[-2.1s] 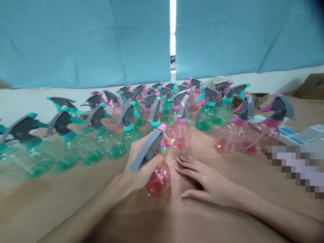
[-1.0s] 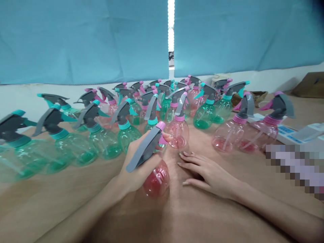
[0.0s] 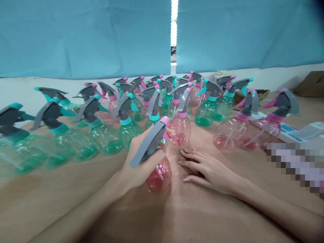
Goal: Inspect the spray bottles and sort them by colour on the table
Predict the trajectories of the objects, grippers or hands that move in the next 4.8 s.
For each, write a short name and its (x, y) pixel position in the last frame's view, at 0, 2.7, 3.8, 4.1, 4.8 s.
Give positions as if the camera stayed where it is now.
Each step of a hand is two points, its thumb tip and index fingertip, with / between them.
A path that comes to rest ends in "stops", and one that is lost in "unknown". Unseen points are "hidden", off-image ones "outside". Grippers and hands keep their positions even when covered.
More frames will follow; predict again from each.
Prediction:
left hand: (162, 151)/(171, 133) (163, 148)/(167, 144) (162, 148)/(164, 146) (161, 151)/(156, 154) (162, 150)/(159, 151)

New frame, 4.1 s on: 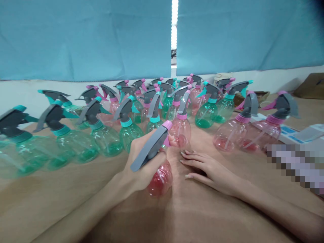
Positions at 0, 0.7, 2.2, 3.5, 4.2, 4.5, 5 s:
left hand: (162, 152)/(157, 156) (163, 151)/(159, 152) (163, 151)/(168, 145) unknown

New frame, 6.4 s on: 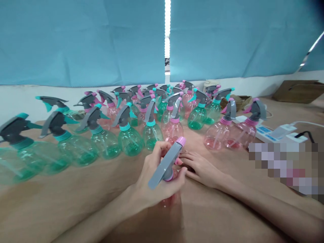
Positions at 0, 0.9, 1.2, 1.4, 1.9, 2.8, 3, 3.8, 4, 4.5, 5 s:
pink spray bottle with grey head: (168, 175) (191, 161) (200, 144) (201, 137) (199, 128) (196, 123) stops
pink spray bottle with grey head: (222, 127) (222, 127) (222, 127) (222, 127) (222, 127) (222, 127) (222, 127) (222, 126) (223, 131) (208, 154) (160, 172)
left hand: (182, 169)/(175, 155) (203, 158)/(192, 135) (211, 154)/(197, 126) (203, 157)/(191, 131) (192, 161)/(186, 142) (191, 160)/(186, 144) (191, 161)/(186, 144) (201, 159)/(198, 147) (205, 157)/(202, 147) (224, 162)/(213, 134) (173, 162)/(174, 144)
right hand: (180, 171)/(174, 163) (184, 193)/(184, 164) (198, 165)/(194, 149) (200, 151)/(200, 137) (199, 137)/(204, 131) (198, 134)/(202, 121) (214, 136)/(213, 129) (216, 127)/(223, 122) (218, 134)/(225, 130) (203, 167)/(206, 158) (146, 219)/(157, 171)

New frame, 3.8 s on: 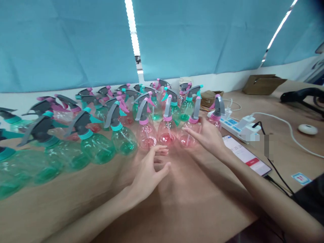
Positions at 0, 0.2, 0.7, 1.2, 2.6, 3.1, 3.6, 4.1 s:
pink spray bottle with grey head: (192, 125) (192, 131) (174, 157) (121, 185) (91, 195) (95, 188) stops
left hand: (169, 162)/(167, 150) (171, 160)/(169, 149) (182, 164)/(175, 137) (128, 173)/(132, 153) (97, 185)/(102, 179) (100, 181)/(107, 162) (100, 180)/(104, 171) (101, 181)/(106, 166)
right hand: (185, 128)/(193, 121) (185, 134)/(194, 130) (167, 170)/(171, 161) (102, 240)/(122, 182) (132, 211)/(128, 176) (133, 202)/(128, 175) (134, 198)/(129, 175) (135, 194)/(130, 176)

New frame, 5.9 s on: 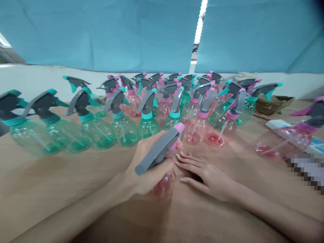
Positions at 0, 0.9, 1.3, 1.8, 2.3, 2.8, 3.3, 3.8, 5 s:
pink spray bottle with grey head: hidden (162, 156) (161, 155) (161, 156) (159, 154) (157, 155) (157, 155) (157, 150) (158, 154)

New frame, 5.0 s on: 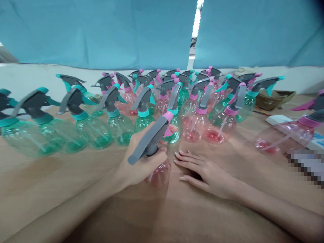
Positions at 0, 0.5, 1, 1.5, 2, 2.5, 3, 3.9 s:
left hand: (164, 150)/(175, 130) (160, 155)/(169, 145) (163, 149)/(173, 135) (166, 152)/(175, 135) (165, 153)/(174, 135) (166, 155)/(180, 130) (163, 150)/(174, 139) (164, 147)/(166, 143)

